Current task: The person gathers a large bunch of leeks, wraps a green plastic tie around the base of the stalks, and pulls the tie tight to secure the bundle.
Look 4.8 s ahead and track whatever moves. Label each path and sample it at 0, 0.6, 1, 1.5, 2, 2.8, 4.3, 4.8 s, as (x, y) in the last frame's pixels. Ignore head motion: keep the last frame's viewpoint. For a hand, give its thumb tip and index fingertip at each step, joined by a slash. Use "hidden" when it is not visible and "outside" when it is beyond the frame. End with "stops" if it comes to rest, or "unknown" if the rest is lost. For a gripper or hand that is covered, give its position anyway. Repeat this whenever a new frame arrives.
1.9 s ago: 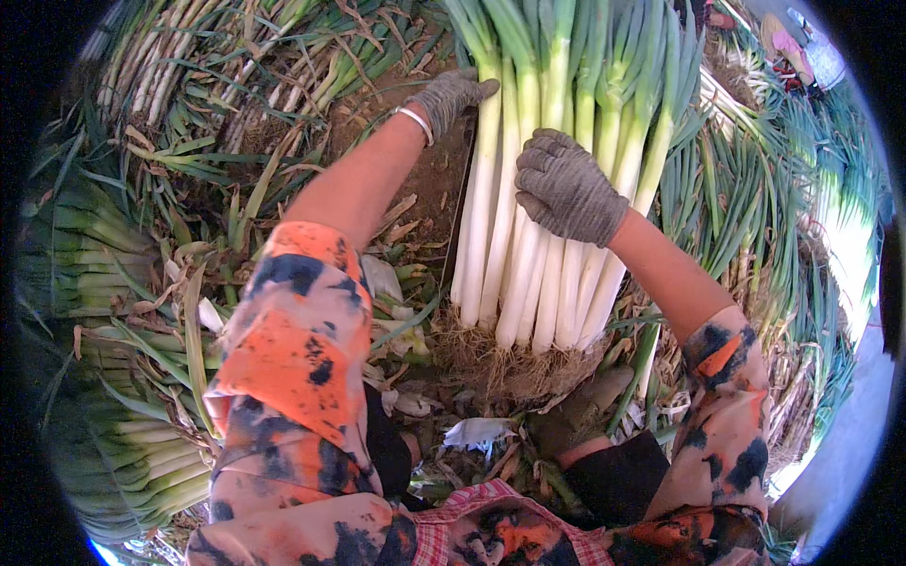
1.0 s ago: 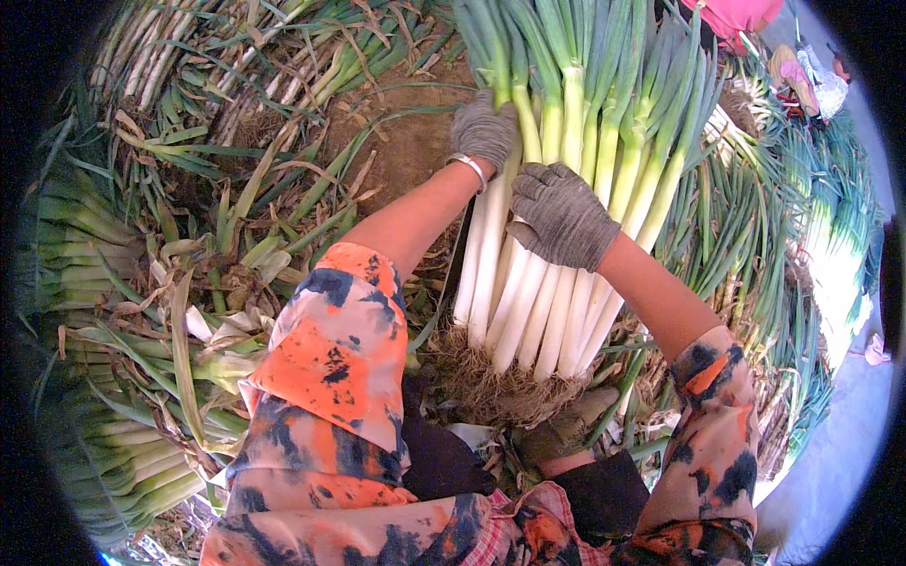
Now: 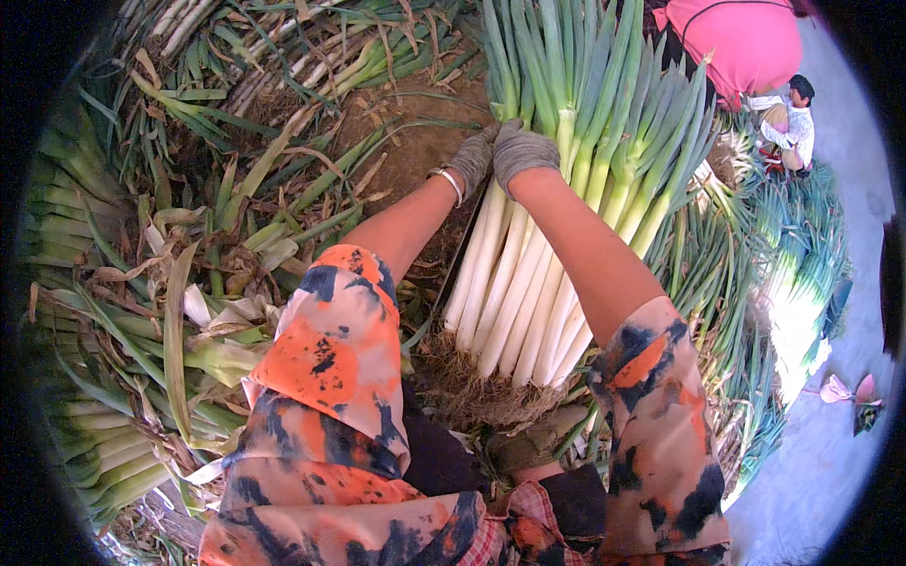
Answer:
single peeled leek: (565, 149) (531, 153) (565, 170) (541, 139) (794, 156) (517, 155) (529, 156) (507, 157)
leek leaf with pale sheath: hidden hidden hidden hidden (574, 105) (443, 153) (193, 204) (193, 204)
left hand: (507, 131)/(515, 124) (522, 153)/(510, 124) (523, 154)/(511, 131) (522, 156)/(514, 134) (527, 153)/(516, 131) (534, 151)/(535, 153) (551, 178)/(519, 157) (528, 159)/(529, 161)
right hand: (512, 153)/(524, 130) (539, 159)/(557, 154) (583, 175)/(595, 157) (574, 112)/(578, 88) unknown

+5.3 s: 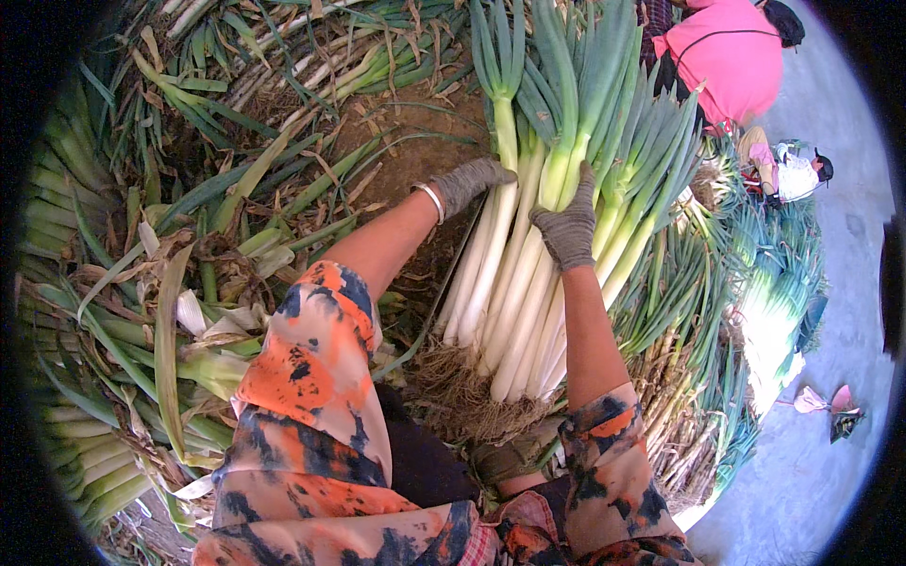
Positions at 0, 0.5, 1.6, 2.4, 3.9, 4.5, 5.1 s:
single peeled leek: (508, 177) (535, 189) (520, 182) hidden hidden hidden hidden
small handful of leeks: (552, 205) (605, 224) (757, 167) (515, 207) hidden hidden hidden
long stripped leek leaf: hidden hidden hidden hidden (566, 226) (535, 412) (497, 497)
left hand: (516, 177)/(517, 183) (538, 218)/(517, 185) (520, 209)/(508, 151) (517, 166)/(515, 164) (529, 147)/(527, 157) (529, 150)/(516, 152) (537, 152)/(521, 156)
right hand: (534, 208)/(587, 165) (581, 228)/(649, 188) (744, 95)/(762, 63) (546, 186)/(567, 164) (597, 197)/(594, 193) (572, 490)/(572, 478) (547, 506)/(546, 482)

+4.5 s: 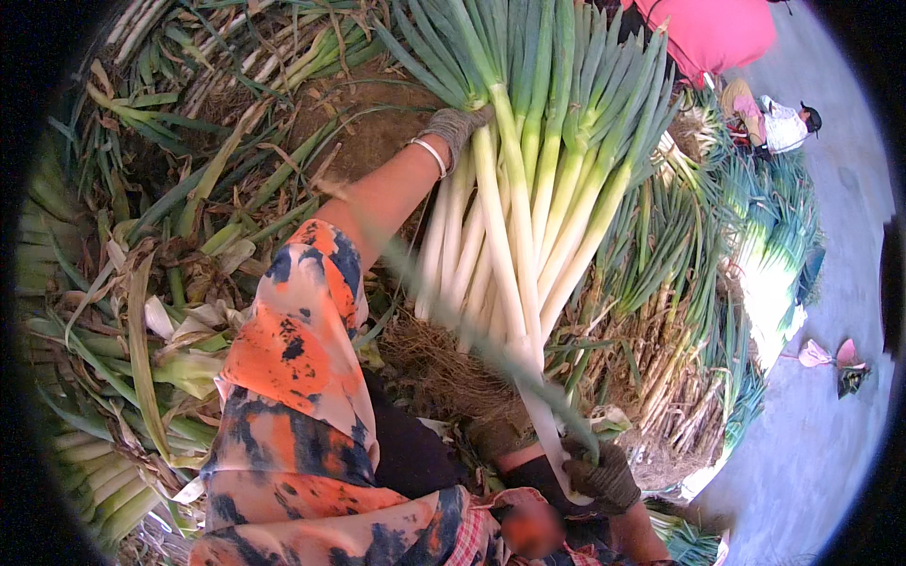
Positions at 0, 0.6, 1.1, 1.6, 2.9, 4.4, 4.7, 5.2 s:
large bunch of peeled leeks: (524, 177) (518, 177) (514, 170) (514, 178) (517, 197) (526, 182) stops
pair of peeled leeks: (503, 184) (503, 184) (505, 172) (607, 142) (478, 182) hidden hidden hidden
long stripped leek leaf: (524, 382) (491, 475) (478, 441) stops
left hand: (490, 110)/(479, 115) (499, 111)/(485, 118) (478, 99)/(481, 115) (488, 148)/(471, 108) (492, 145)/(469, 119) (496, 171)/(456, 127) (496, 168)/(458, 128) (507, 179)/(456, 131)
right hand: (570, 463)/(570, 450) (542, 483)/(540, 457) (486, 222)/(511, 159) (553, 160)/(617, 96) (489, 156)/(507, 150) (511, 183)/(546, 153) (500, 175)/(549, 140) (510, 185)/(522, 181)

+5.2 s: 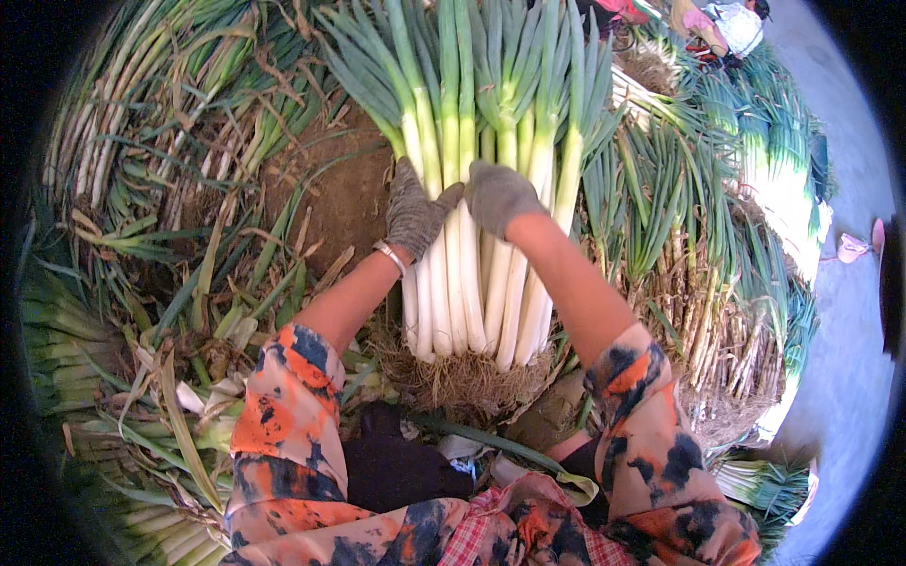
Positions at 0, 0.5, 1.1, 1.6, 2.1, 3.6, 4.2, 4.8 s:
large bunch of peeled leeks: (481, 177) (493, 187) (484, 182) (469, 206) (481, 203) (465, 198) (471, 196) (483, 193)
green plastic tie: hidden hidden hidden hidden hidden hidden (613, 307) (453, 340)
left hand: (461, 187)/(402, 160) (458, 189)/(401, 155) (440, 177)/(375, 141) (446, 193)/(394, 160) (453, 187)/(388, 154) (433, 190)/(379, 156) (437, 193)/(376, 158) (458, 195)/(384, 159)
right hand: (463, 193)/(477, 183) (517, 249)/(559, 231) (486, 231)/(535, 216) (509, 229)/(545, 230) (535, 244)/(566, 233) (607, 317)/(606, 305) (570, 279)/(567, 276) (455, 326)/(450, 312)

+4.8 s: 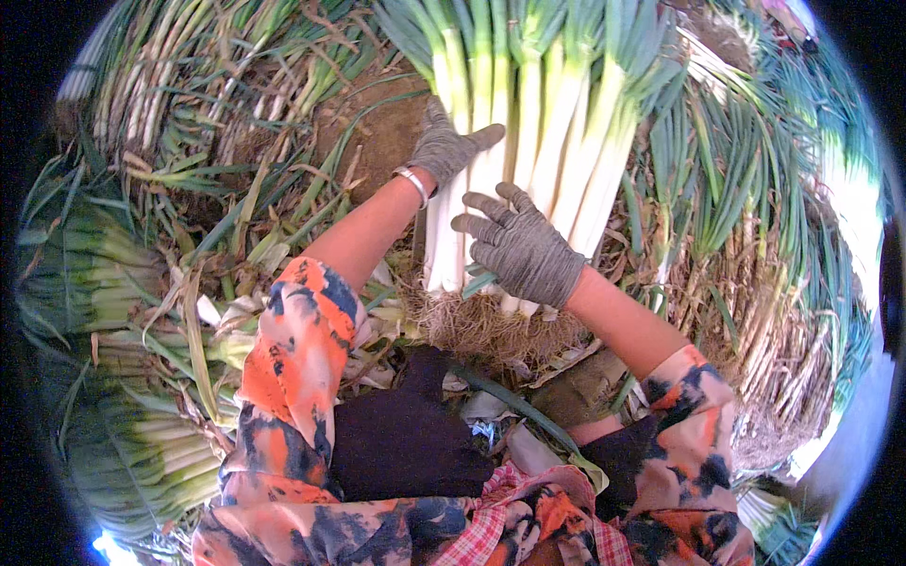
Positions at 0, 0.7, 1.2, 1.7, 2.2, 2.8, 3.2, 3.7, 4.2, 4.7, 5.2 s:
large bunch of peeled leeks: (531, 134) (514, 142) (509, 141) (517, 134) (529, 142) (529, 142) (529, 142) (527, 133) (532, 143) (534, 146) (538, 150)
green plastic tie: (478, 283) (461, 266) (464, 266) (430, 232) (645, 238) (653, 265) (613, 247) (523, 246) (534, 248) (548, 262) (523, 253)
left hand: (503, 134)/(430, 99) (466, 140)/(427, 123) (386, 310)/(386, 307) (428, 223)/(431, 219) (448, 211)/(455, 224) (424, 214)/(429, 223) (464, 245)/(473, 242) (511, 245)/(501, 250) (530, 270)/(507, 254) (517, 250)/(501, 250) (517, 274)/(508, 250)
right hand: (482, 268)/(480, 252) (469, 257)/(449, 247) (468, 260)/(450, 242) (476, 258)/(457, 245) (630, 213)/(600, 224) (697, 228)/(670, 228) (634, 215)/(601, 225) (585, 236)/(550, 179) (634, 238)/(567, 181) (593, 264)/(594, 232) (544, 264)/(546, 256)

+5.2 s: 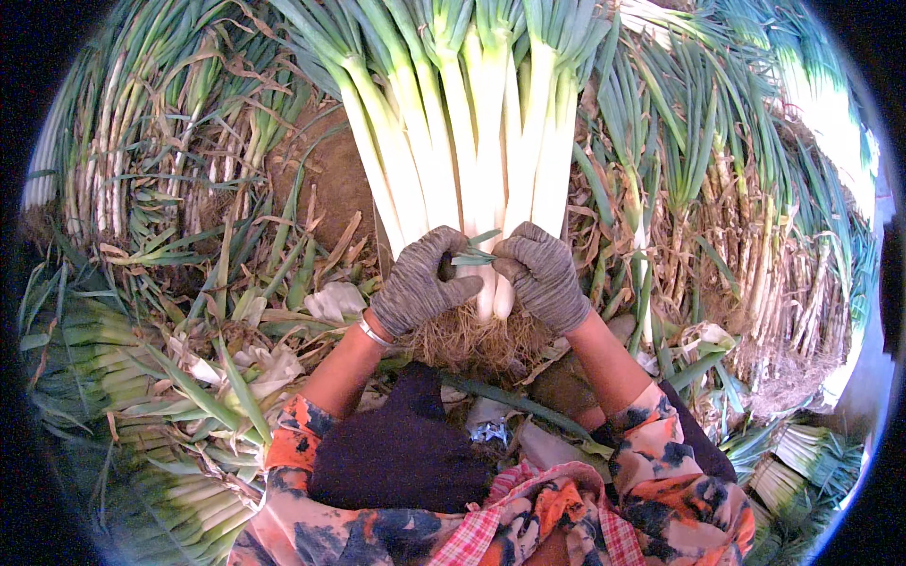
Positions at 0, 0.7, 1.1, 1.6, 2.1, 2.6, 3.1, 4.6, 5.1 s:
large bunch of peeled leeks: (467, 149) (433, 140) (443, 131) (458, 136) (461, 146) (471, 132) (462, 135) (487, 135) (466, 136)
green plastic tie: (476, 256) (502, 258) (507, 261) (509, 255) (495, 249) (505, 253) (505, 254) (499, 243) (484, 245)
left hand: (475, 278)/(462, 256) (491, 256)/(472, 261) (502, 265)/(483, 268) (483, 261)/(495, 249) (474, 251)/(479, 243) (473, 254)/(476, 248) (474, 261)/(478, 257) (464, 234)/(463, 244) (446, 234)/(449, 240)
right hand: (499, 262)/(499, 253) (399, 170)/(397, 165) (374, 141)/(373, 128) (366, 143)/(362, 110) (455, 373)/(441, 364) (437, 348)/(426, 334) (455, 113)/(484, 68) (616, 171)/(622, 156) (571, 190)/(570, 180)

